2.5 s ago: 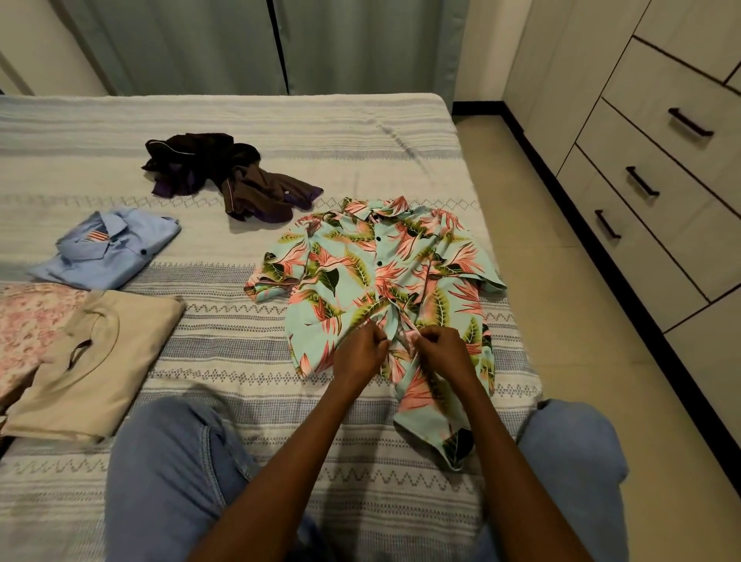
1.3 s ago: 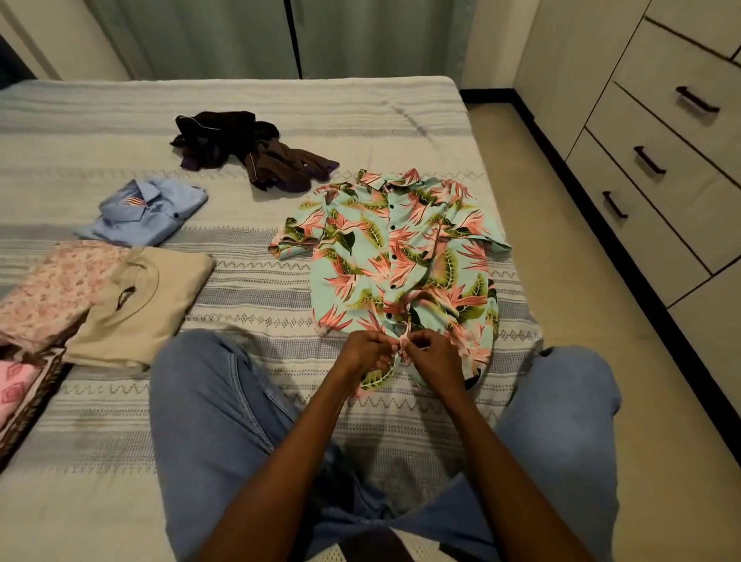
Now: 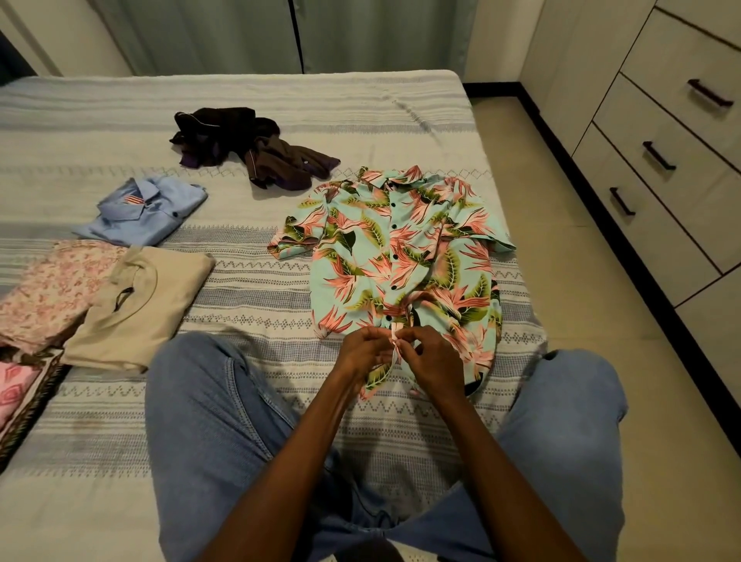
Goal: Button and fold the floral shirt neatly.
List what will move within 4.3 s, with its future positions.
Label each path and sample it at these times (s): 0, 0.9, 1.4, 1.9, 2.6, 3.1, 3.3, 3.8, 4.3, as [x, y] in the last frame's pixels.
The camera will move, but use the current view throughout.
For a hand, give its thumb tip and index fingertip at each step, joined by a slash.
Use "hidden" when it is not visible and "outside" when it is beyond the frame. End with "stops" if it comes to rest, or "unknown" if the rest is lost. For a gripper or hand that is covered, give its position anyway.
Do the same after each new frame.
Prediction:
floral shirt: [399, 267] [401, 267] [401, 268] [395, 292] [395, 292] [397, 287] [400, 266] [396, 153] outside
left hand: [392, 343]/[390, 338] [396, 326]/[388, 323] [373, 309]/[373, 316] [375, 220]/[374, 215] [344, 185]/[334, 176] [340, 175]/[328, 174] [328, 141]/[314, 144] outside outside
right hand: [398, 341]/[398, 335] [403, 331]/[403, 328] [410, 326]/[419, 341] [431, 225]/[434, 234] [431, 187]/[439, 178] [444, 190]/[450, 180] [454, 164]/[453, 159] outside outside

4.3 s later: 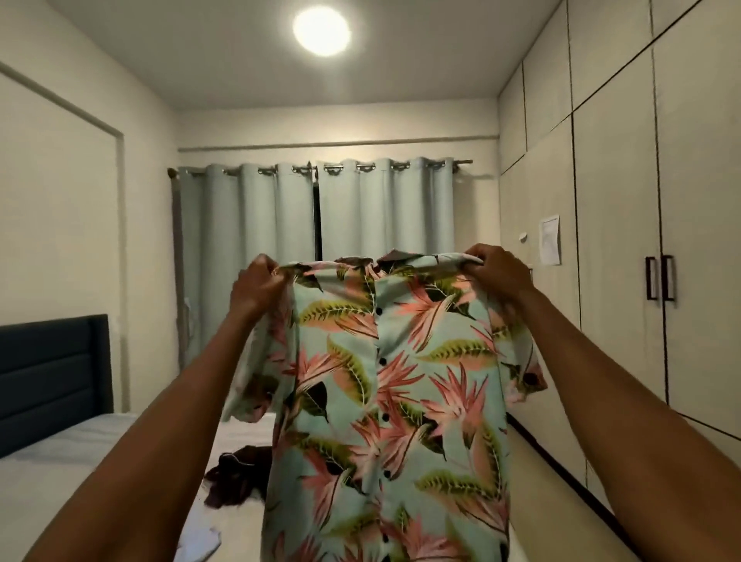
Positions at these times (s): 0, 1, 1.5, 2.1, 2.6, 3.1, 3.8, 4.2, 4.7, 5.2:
floral shirt: [388, 417] [406, 467] [397, 361] [420, 478] outside outside outside outside outside outside
left hand: [288, 269]/[276, 275] [318, 373]/[318, 380] [337, 323]/[333, 319] [329, 508]/[331, 506] outside outside outside outside outside outside
right hand: [459, 265]/[460, 263] [461, 372]/[468, 374] [454, 307]/[444, 301] [511, 486]/[497, 475] outside outside outside outside outside outside

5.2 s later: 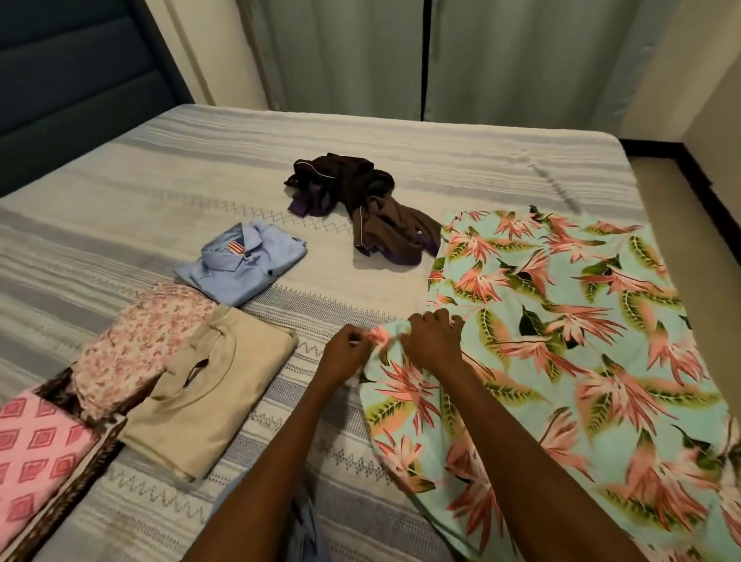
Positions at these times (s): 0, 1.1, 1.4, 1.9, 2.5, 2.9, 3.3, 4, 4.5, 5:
floral shirt: [550, 377] [542, 369] [547, 376] [532, 362] [532, 362] [532, 362] [532, 362] [532, 362] [532, 362] [537, 367]
brown garment with purple trim: [393, 229] [393, 229] [393, 229] [393, 229] [393, 229] [393, 229] [393, 229] [370, 222] [370, 234] [370, 234]
left hand: [371, 340]/[366, 346] [323, 362]/[309, 354] [319, 371]/[298, 351] [390, 458]/[355, 381] [416, 472]/[382, 404] [403, 362]/[407, 333] [424, 269]/[424, 238] [390, 249]/[385, 232] [349, 335]/[340, 333] [336, 390]/[319, 391]
right hand: [403, 332]/[414, 322] [380, 359]/[376, 345] [379, 373]/[378, 355] [398, 457]/[406, 424] [431, 498]/[445, 438] [454, 378]/[461, 354] [450, 282]/[446, 261] [448, 257]/[439, 246] [390, 314]/[388, 317] [392, 336]/[379, 325]

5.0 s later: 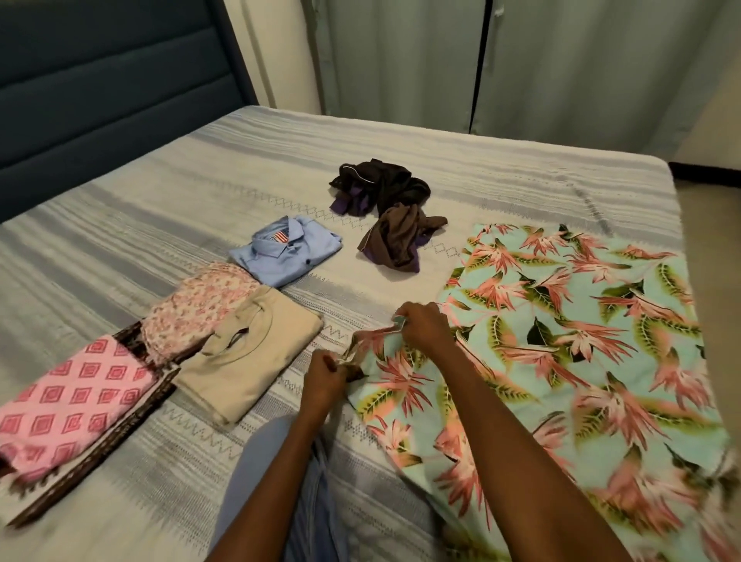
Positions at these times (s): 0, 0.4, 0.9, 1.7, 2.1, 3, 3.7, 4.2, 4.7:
floral shirt: [550, 382] [565, 388] [559, 389] [565, 391] [571, 391] [583, 411] [592, 415] [583, 371] [586, 323]
left hand: [351, 367]/[337, 366] [474, 437]/[474, 428] [559, 503]/[566, 485] [490, 484]/[505, 475] [446, 490]/[444, 457] [472, 494]/[482, 468] [505, 420]/[506, 405] [496, 285]/[499, 273] [488, 235]/[487, 231]
right hand: [406, 327]/[396, 317] [507, 369]/[482, 360] [577, 399]/[564, 397] [591, 436]/[605, 409] [588, 481]/[608, 457] [603, 493]/[602, 469] [533, 404]/[539, 386] [537, 286]/[534, 284] [518, 256]/[522, 242]

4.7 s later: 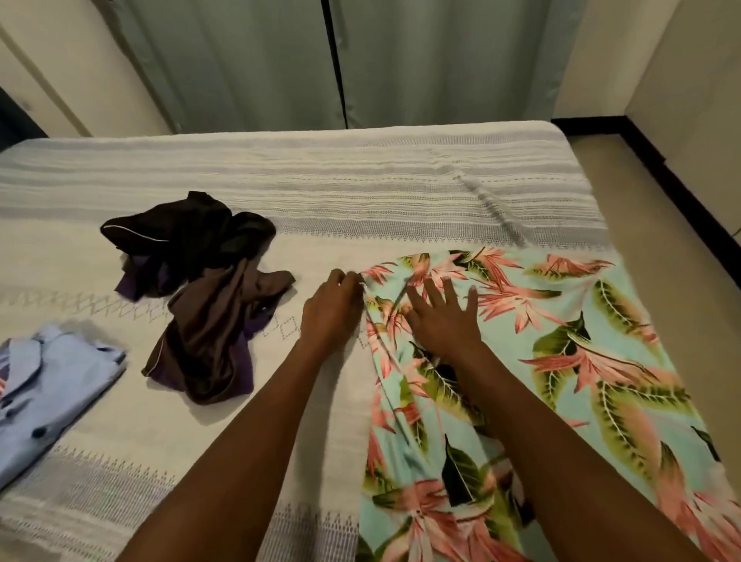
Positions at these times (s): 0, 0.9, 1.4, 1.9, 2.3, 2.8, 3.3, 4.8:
floral shirt: [527, 406] [531, 391] [532, 390] [544, 447] [541, 513] [532, 451] [530, 391] outside
left hand: [358, 290]/[357, 281] [399, 267]/[398, 257] [403, 252]/[385, 237] [401, 320]/[379, 357] [384, 405]/[366, 416] [380, 313]/[374, 317] [392, 252]/[387, 252] outside
right hand: [409, 311]/[411, 285] [416, 273]/[417, 279] [424, 278]/[445, 265] [430, 348]/[448, 357] [453, 413]/[468, 417] [437, 320]/[436, 298] [419, 289]/[434, 261] outside

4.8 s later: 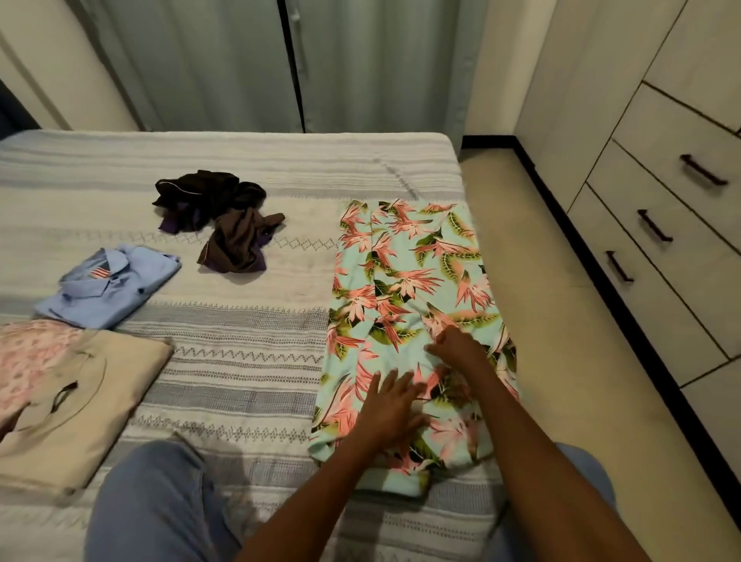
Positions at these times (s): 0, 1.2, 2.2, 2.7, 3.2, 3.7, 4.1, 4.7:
floral shirt: [411, 336] [415, 341] [415, 340] [415, 340] [414, 336] [413, 334] [401, 340] [390, 335]
left hand: [429, 414]/[423, 382] [393, 307]/[396, 303] [374, 372]/[363, 338] [453, 364]/[445, 342] [512, 347]/[508, 328] [521, 343]/[510, 331] [445, 303]/[446, 308] [406, 346]/[407, 330]
right hand: [424, 347]/[441, 344] [430, 372]/[431, 362] [371, 417]/[380, 393] [513, 418]/[521, 403] [525, 416]/[524, 416] [523, 436]/[527, 412] [428, 418]/[426, 383] [427, 415]/[427, 391]

